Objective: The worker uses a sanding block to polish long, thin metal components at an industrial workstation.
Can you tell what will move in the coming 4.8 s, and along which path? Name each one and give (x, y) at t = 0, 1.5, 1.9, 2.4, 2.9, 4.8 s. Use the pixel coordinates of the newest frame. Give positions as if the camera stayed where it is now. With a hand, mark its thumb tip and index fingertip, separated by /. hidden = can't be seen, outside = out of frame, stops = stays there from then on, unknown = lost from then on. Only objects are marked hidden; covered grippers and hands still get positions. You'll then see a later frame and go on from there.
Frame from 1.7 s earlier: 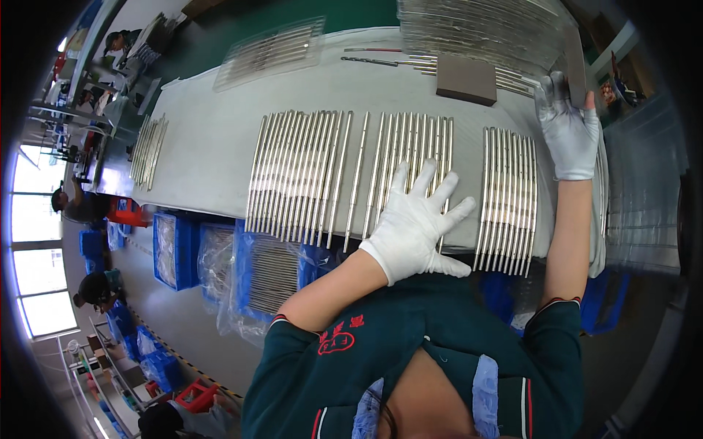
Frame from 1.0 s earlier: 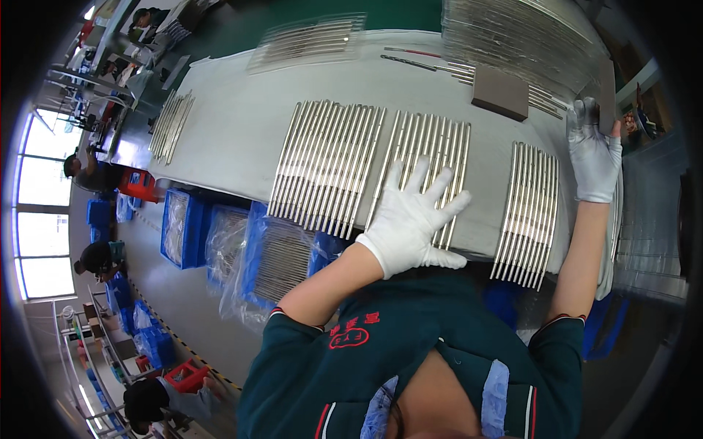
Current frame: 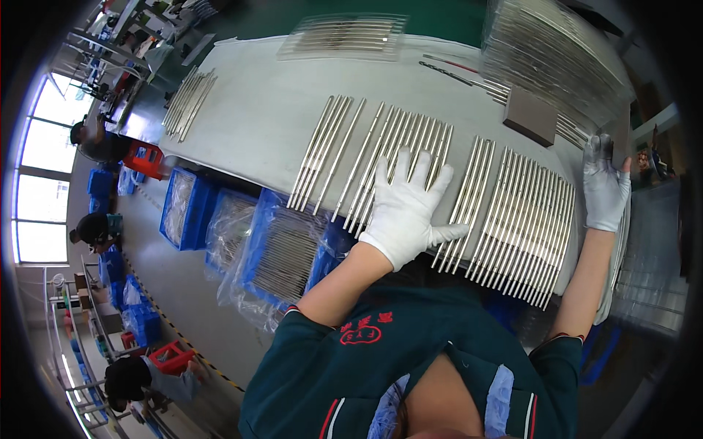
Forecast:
thin brown sanding pad: (622, 134) (576, 117) (621, 129) (617, 130) (615, 125) hidden
batch of shiny metal rods: (390, 170) (418, 183) (402, 182) (400, 187) (400, 185) (374, 161)
left hand: (462, 228)/(444, 162) (389, 155)/(377, 146) (400, 137)/(397, 117) (434, 145)/(435, 107) (464, 163)/(467, 117) (542, 238)/(563, 203)
right hand: (626, 162)/(606, 137) (568, 139)/(578, 128) (604, 142)/(611, 138) (609, 145)/(611, 142) (605, 141)/(609, 138) (604, 133)/(603, 129)

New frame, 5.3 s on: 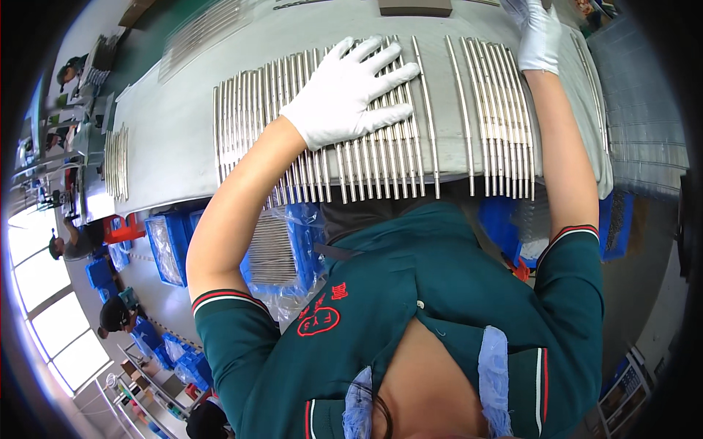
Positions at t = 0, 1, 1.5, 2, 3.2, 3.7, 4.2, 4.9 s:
thin brown sanding pad: hidden hidden hidden hidden hidden outside (545, 16) (545, 16)
batch of shiny metal rods: (264, 126) (264, 126) (264, 126) (264, 126) (264, 126) (276, 129) (288, 126) (246, 145)
batch of shiny metal rods: (412, 121) (415, 124) (451, 121) (419, 124) (459, 118) (444, 128) stops
left hand: (406, 111)/(413, 64) (408, 98)/(409, 52) (518, 121)/(524, 78) (451, 120)/(463, 75) (419, 79)/(419, 28) (291, 94)/(273, 58) (303, 94)/(292, 54) (365, 112)/(352, 64)
right hand: outside outside outside outside outside outside (560, 107)/(568, 62) (556, 156)/(553, 135)

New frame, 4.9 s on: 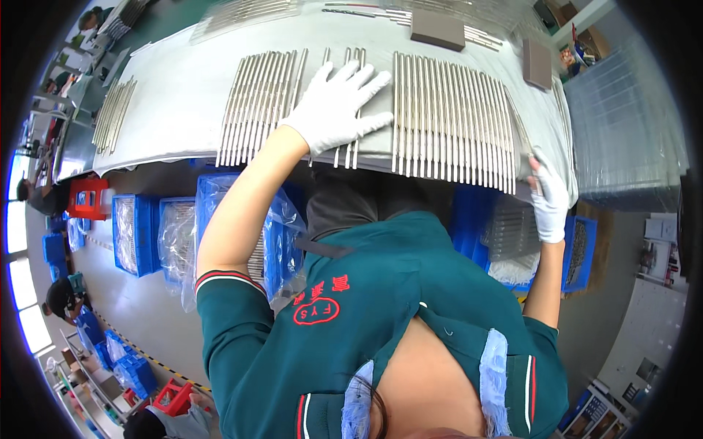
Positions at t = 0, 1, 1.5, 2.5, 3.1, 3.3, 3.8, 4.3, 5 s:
thick brown sanding block: (438, 30) (440, 27) (430, 83) (393, 103) (446, 111) (436, 111) (390, 96) (396, 107) (453, 114)
single thin metal rod: (522, 130) (377, 147) (378, 147) (385, 154) (390, 145) (392, 145) (392, 149) (391, 155) (398, 143)
left hand: (381, 114)/(379, 73) (368, 181)/(385, 200) (370, 168)/(393, 187) (380, 165)/(399, 184) (382, 160)/(406, 177) (383, 159)/(405, 180) (389, 159)/(405, 176) (394, 160)/(407, 175) (397, 161)/(409, 170)
right hand: (532, 180)/(531, 160) (416, 41)/(440, 9) (433, 105)/(422, 48) (418, 139)/(362, 109) (462, 151)/(416, 117) (454, 153)/(407, 118) (413, 129)/(363, 105) (426, 144)/(373, 119) (469, 154)/(423, 118)

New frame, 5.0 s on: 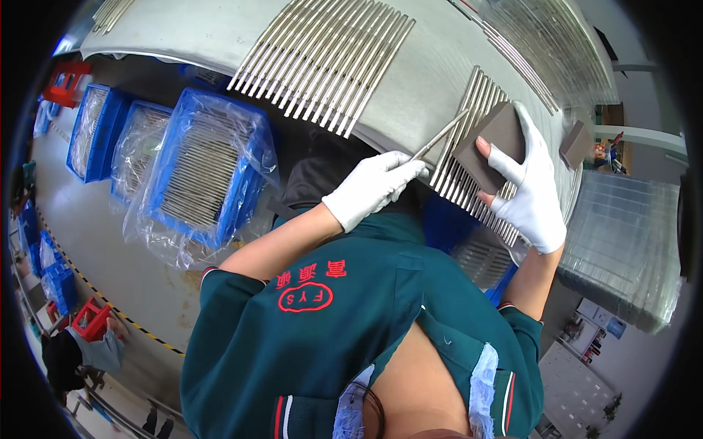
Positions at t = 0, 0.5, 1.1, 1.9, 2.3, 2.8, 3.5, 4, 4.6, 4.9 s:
thick brown sanding block: (491, 147) (467, 128) (463, 121) (448, 117) (447, 111) (528, 171) (534, 183) (529, 180) (482, 165) (490, 159)
single thin metal rod: (426, 147) (422, 153) (420, 164) (424, 158) (423, 158) (430, 147) (408, 124) (428, 131) (402, 151) (418, 139)
left hand: (419, 164)/(423, 176) (419, 160)/(425, 179) (421, 160)/(426, 183) (419, 163)/(415, 185) (421, 165)/(417, 182) (413, 164)/(412, 178) (409, 122)/(431, 122) (404, 161)/(394, 150) (385, 203)/(381, 213) (400, 147)/(400, 183)
right hand: (487, 190)/(471, 141) (464, 167)/(441, 125) (462, 164)/(444, 119) (449, 160)/(429, 115) (451, 153)/(432, 110) (505, 208)/(533, 154) (512, 202)/(547, 168) (501, 202)/(540, 166) (464, 203)/(497, 144) (470, 203)/(490, 149)

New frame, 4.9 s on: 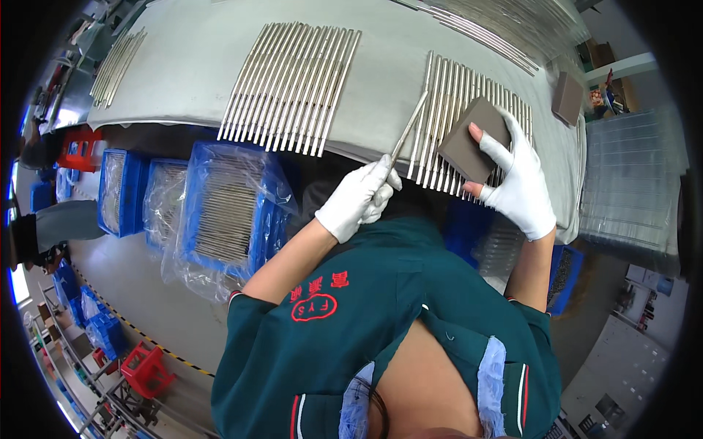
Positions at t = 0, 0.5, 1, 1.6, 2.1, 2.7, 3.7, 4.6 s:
thick brown sanding block: (475, 139) (446, 123) (427, 103) (420, 100) (466, 120) (461, 124) (439, 104) (408, 92)
single thin metal rod: (402, 139) (407, 154) (410, 156) (410, 156) (419, 146) (419, 147) (417, 156) (400, 148)
left hand: (385, 152)/(396, 186) (396, 156)/(403, 186) (407, 166)/(406, 186) (411, 166)/(411, 182) (405, 157)/(410, 178) (409, 158)/(409, 185) (415, 166)/(410, 186) (395, 159)/(407, 175)
right hand: (469, 188)/(471, 128) (447, 165)/(423, 123) (433, 153)/(407, 105) (425, 151)/(400, 99) (466, 168)/(451, 116) (466, 169)/(444, 119) (439, 154)/(417, 102) (414, 139)/(385, 92)

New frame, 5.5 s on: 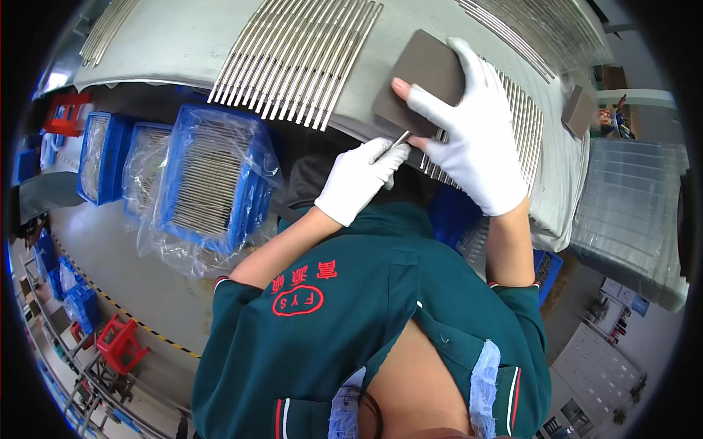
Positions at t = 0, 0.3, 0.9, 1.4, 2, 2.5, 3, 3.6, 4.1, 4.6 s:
thick brown sanding block: (420, 86) (429, 82) (438, 89) (464, 87) (461, 117) (590, 123) (572, 87) (548, 77) (550, 79) (552, 87)
single thin metal rod: (400, 139) (402, 141) (408, 138) (416, 139) (406, 145) (344, 102) (381, 64) (416, 103) (416, 103) hidden
batch of shiny metal rods: (295, 58) (295, 58) (295, 58) (295, 58) (295, 58) (295, 58) (295, 58) (295, 58) (287, 60) (357, 79)
left hand: (406, 149)/(400, 165) (402, 153)/(393, 159) (400, 151)/(399, 156) (407, 157)/(400, 169) (409, 156)/(401, 170) (350, 132)/(357, 156) (411, 74)/(391, 70) (410, 79)/(395, 51) (271, 23)/(251, 14) (340, 57)/(313, 30)
right hand: (425, 138)/(398, 84) (431, 135)/(412, 79) (436, 140)/(417, 84) (458, 137)/(449, 79) (457, 167)/(446, 117) (579, 130)/(601, 119) (550, 89)/(584, 84) (518, 89)/(564, 72) (523, 88)/(564, 75) (527, 87)/(567, 80)

